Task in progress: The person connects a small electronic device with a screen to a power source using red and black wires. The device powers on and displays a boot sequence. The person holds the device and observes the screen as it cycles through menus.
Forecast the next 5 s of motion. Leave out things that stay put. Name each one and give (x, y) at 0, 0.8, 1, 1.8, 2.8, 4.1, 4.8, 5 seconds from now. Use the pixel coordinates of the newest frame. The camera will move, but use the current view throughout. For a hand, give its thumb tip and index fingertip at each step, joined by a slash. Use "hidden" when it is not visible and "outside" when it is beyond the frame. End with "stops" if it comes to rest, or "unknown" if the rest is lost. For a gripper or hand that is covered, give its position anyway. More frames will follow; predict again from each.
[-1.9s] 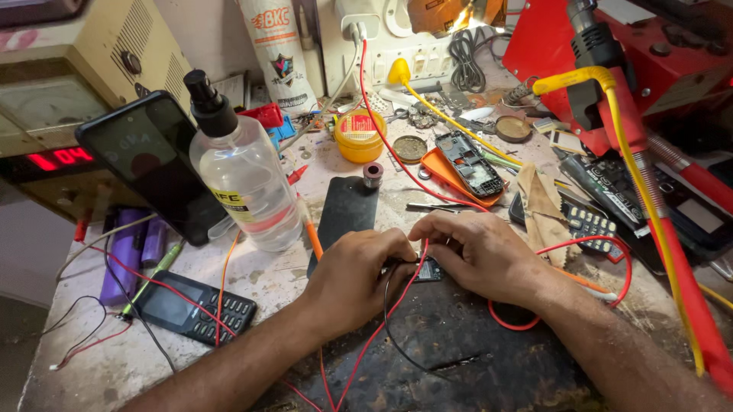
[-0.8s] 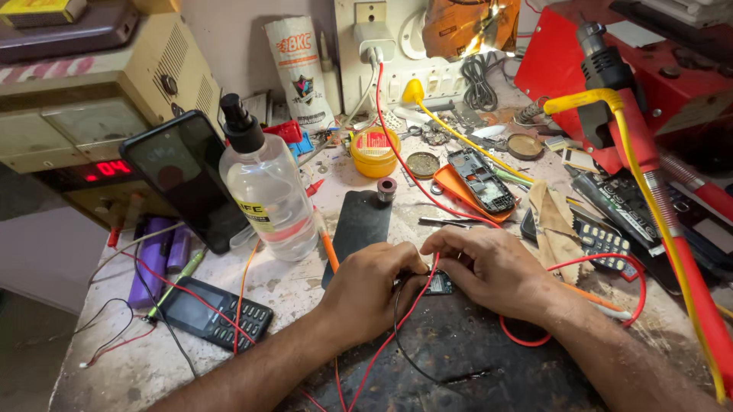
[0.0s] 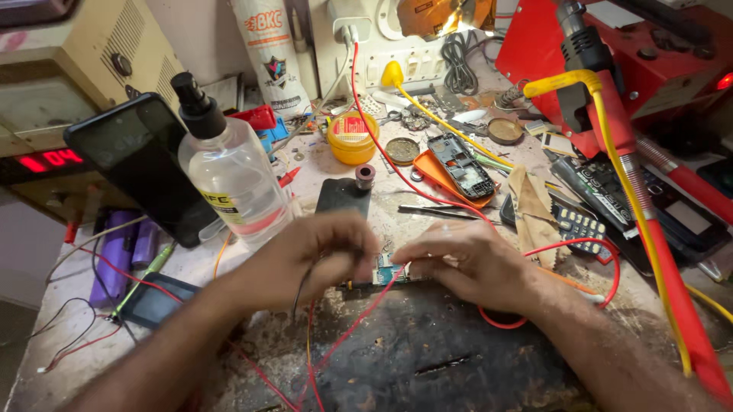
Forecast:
phone circuit board with small screen: (384, 271) (389, 263) (387, 264) (421, 165) (392, 217) (419, 205) (400, 202) (391, 199)
red phone battery: hidden hidden hidden hidden hidden (517, 213) (405, 189) (398, 183)
red charging cable: (504, 326) (504, 326) (504, 326) (497, 323) (491, 350) (507, 334) (438, 324) (431, 319)
thin red probe wire: (353, 326) (384, 363) (395, 346) stops
left hand: (352, 266)/(379, 259) (386, 386)/(383, 371) (397, 328)/(371, 336) (414, 255)/(407, 261) (378, 210)/(373, 205) (410, 202)/(413, 182) (379, 186)/(394, 178) (371, 179)/(386, 171)
right hand: (415, 273)/(397, 258) (412, 302)/(400, 241) (409, 284)/(398, 233) (447, 207)/(445, 192) (474, 226)/(470, 203) (536, 212)/(534, 164) (425, 216)/(415, 210) (417, 217)/(405, 204)

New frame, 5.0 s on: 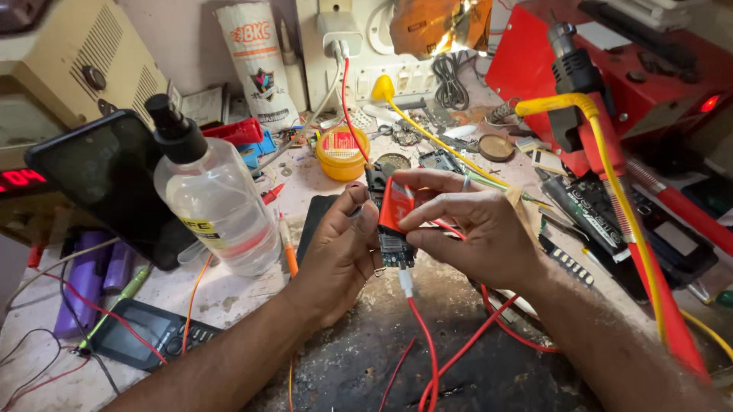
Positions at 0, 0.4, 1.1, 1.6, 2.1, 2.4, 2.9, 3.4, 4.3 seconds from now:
phone circuit board with small screen: (389, 223) (386, 222) (388, 225) (390, 228) (389, 223) (390, 223) (368, 204) (370, 211) (374, 208)
red phone battery: (396, 206) (390, 221) (392, 226) (395, 229) (392, 221) (394, 223) (384, 221) (388, 228) (393, 233)
red charging cable: (433, 349) (424, 355) (426, 357) (431, 360) (412, 354) (416, 357) (465, 335) (464, 353) (468, 367)
left hand: (368, 202)/(382, 192) (364, 210)/(382, 195) (367, 211)/(379, 199) (371, 213)/(377, 200) (363, 206)/(376, 192) (367, 206)/(376, 191) (369, 203)/(351, 186) (385, 213)/(365, 194) (388, 215)/(376, 198)
right hand: (417, 242)/(404, 228) (412, 252)/(394, 214) (410, 247)/(394, 198) (408, 249)/(394, 194) (410, 240)/(400, 187) (410, 243)/(400, 192) (380, 253)/(387, 211) (378, 233)/(387, 224) (380, 240)/(400, 236)

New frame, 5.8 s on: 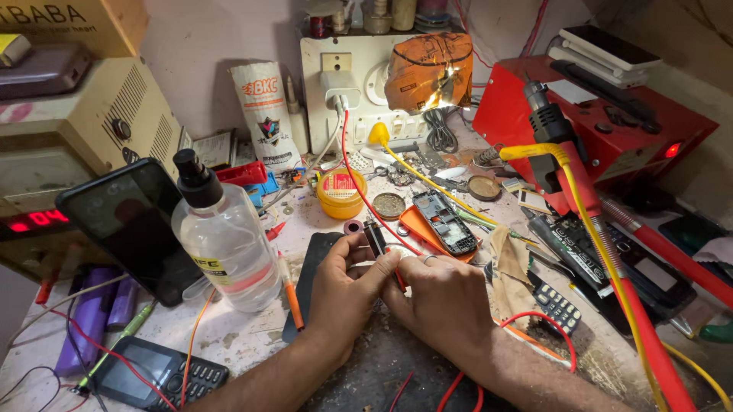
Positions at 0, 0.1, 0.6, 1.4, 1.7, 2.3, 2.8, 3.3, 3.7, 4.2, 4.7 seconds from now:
red charging cable: (479, 395) (479, 396) (481, 395) (466, 360) (466, 360) (460, 360) (457, 359) (457, 361) (457, 361) (460, 359) (464, 358)
left hand: (393, 254)/(381, 238) (394, 255)/(380, 238) (396, 256)/(382, 242) (394, 259)/(379, 229) (393, 258)/(387, 242) (387, 254)/(387, 246) (388, 256)/(385, 247) (388, 256)/(384, 250) (387, 256)/(385, 250) (387, 259)/(382, 240) (352, 229)/(387, 228)
right hand: (386, 278)/(407, 279) (386, 280)/(407, 281) (386, 281)/(406, 280) (391, 262)/(410, 287) stops

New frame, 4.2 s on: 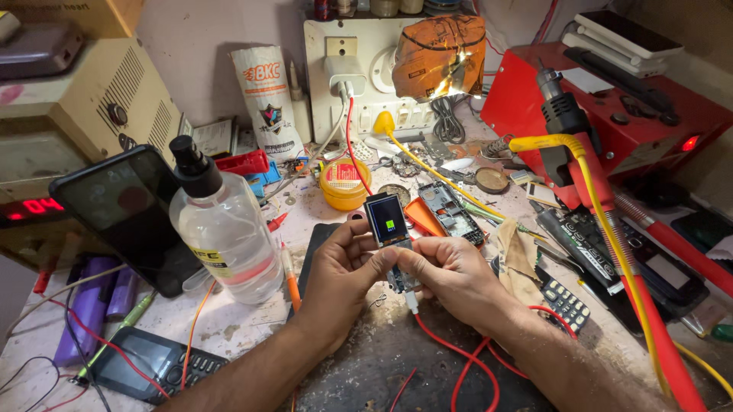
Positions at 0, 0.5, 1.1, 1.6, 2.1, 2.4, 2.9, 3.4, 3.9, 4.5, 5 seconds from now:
red charging cable: (465, 355) (470, 354) (480, 358) (481, 359) (481, 365) (483, 367) (472, 361) (469, 365) (468, 371) stops
left hand: (392, 252)/(387, 231) (355, 220)/(391, 220) (386, 239)/(398, 207) (374, 230)/(404, 208) (387, 249)/(414, 226) (385, 251)/(413, 231) (383, 245)/(406, 209) (383, 250)/(415, 237) stops
right hand: (398, 256)/(398, 276) (399, 254)/(404, 278) (412, 250)/(410, 274) (411, 251)/(405, 269) (410, 256)/(409, 279) (408, 260)/(403, 278) (407, 257)/(401, 271) (407, 260)/(404, 277) (405, 264)/(408, 284) stops

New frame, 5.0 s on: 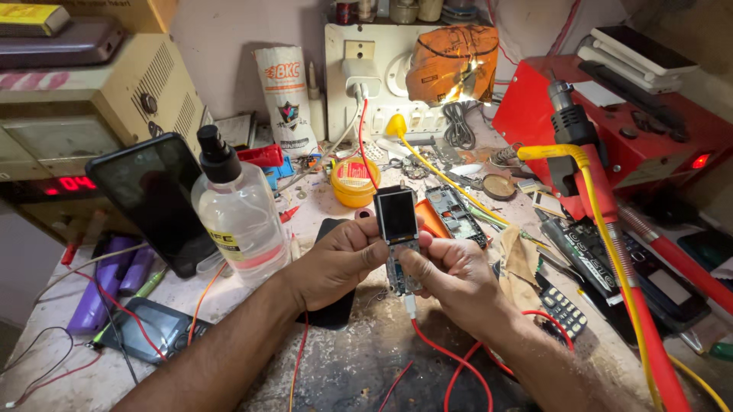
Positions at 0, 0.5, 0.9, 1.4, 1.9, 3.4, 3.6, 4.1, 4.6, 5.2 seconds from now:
phone circuit board with small screen: (401, 241) (402, 242) (403, 239) (382, 214) (381, 210) (384, 212) (384, 212) (392, 214) (390, 216) (387, 219)
red charging cable: (460, 360) (462, 360) (464, 355) (472, 336) (475, 336) (473, 339) (474, 340) (469, 342) (456, 363) (452, 359)
left hand: (388, 244)/(418, 235) (390, 244)/(419, 232) (393, 245)/(420, 231) (376, 210)/(388, 201) (378, 211)/(387, 205) (381, 215)/(384, 206) (381, 214)/(385, 208) (382, 218)/(381, 213) (392, 229)/(387, 214) (387, 229)/(383, 216)
right hand: (408, 260)/(402, 271) (409, 257)/(402, 268) (409, 253)/(400, 265) (396, 271)/(399, 235) (403, 261)/(400, 235) (401, 263)/(400, 238) (402, 264)/(401, 237) (400, 262)/(403, 241) (394, 262)/(400, 240) (388, 270)/(398, 242)

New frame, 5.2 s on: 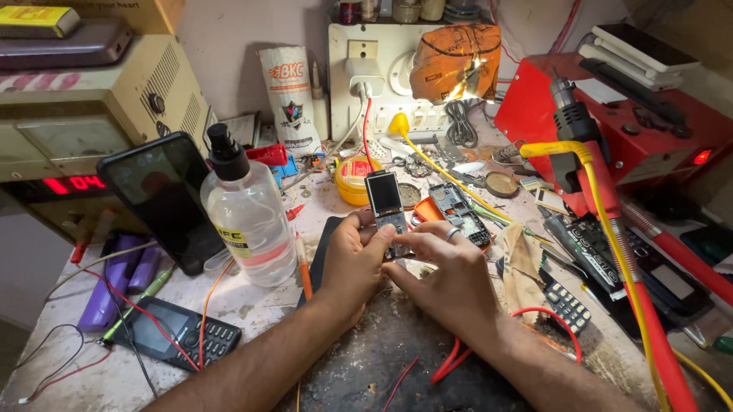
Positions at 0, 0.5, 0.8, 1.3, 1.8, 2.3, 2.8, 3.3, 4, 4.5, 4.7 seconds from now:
phone circuit board with small screen: (389, 215) (397, 220) (400, 222) stops
red charging cable: (455, 353) (457, 336) stops
left hand: (389, 225)/(385, 212) (394, 231)/(391, 218) (398, 235)/(394, 222) (400, 236)/(396, 224) stops
right hand: (390, 265)/(400, 237) (419, 237)/(409, 224) (416, 238)/(404, 224) (415, 240)/(406, 228) stops

